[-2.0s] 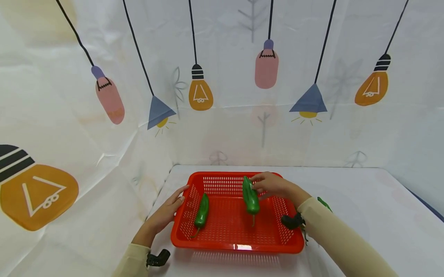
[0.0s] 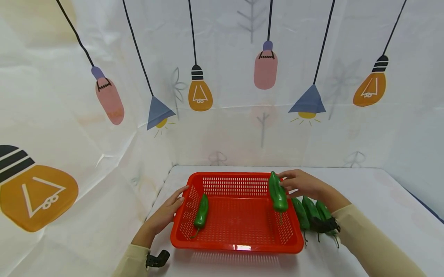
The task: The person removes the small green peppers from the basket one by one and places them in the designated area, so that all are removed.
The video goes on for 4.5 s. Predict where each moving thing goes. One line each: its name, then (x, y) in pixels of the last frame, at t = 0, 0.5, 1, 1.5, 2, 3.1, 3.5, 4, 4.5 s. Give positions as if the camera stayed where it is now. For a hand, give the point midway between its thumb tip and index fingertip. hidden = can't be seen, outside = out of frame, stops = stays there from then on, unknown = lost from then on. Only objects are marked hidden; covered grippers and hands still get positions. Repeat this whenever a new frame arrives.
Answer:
green pepper: (277, 193) (286, 194) (292, 195) (299, 197) (304, 200) (316, 205) (322, 205) (330, 210) (341, 215)
right hand: (279, 182) (287, 184) (293, 185) (301, 187) (307, 190) (320, 195) (326, 196) (337, 200) (345, 205)

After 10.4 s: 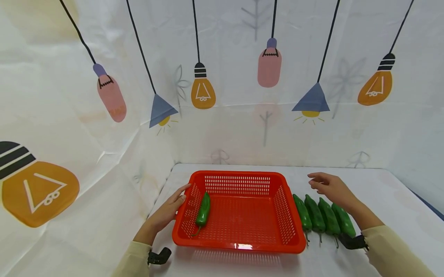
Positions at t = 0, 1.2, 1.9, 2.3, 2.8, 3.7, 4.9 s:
right hand: (311, 182) (294, 172) (281, 169) (276, 169) (269, 170) (255, 172) (234, 181)

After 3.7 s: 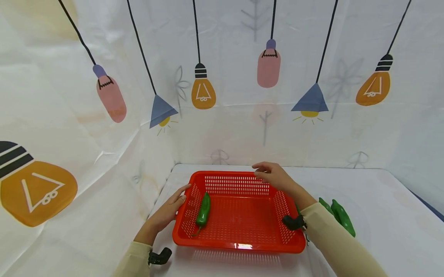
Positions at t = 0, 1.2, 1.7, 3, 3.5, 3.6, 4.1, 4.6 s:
right hand: (255, 172) (234, 182) (228, 185) (212, 199) (209, 204) stops

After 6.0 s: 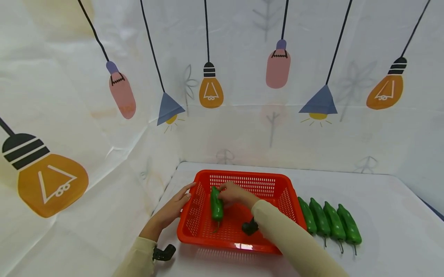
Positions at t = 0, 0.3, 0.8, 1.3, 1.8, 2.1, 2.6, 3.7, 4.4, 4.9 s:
green pepper: (216, 205) (220, 203) (225, 201) (231, 199) (240, 198) (245, 198) (250, 197) (264, 193) (276, 193) (283, 193)
right hand: (217, 199) (220, 197) (226, 195) (231, 192) (240, 191) (244, 190) (250, 189) (266, 184) (277, 183) (283, 185)

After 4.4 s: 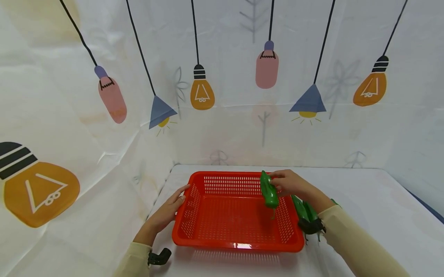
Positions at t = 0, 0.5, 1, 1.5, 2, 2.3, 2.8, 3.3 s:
green pepper: (269, 191) (276, 191) (285, 193) (292, 193) (302, 195) (309, 196) (322, 197) (335, 201)
right hand: (270, 181) (276, 183) (287, 184) (294, 185) (305, 186) (314, 187) (327, 189) (341, 193)

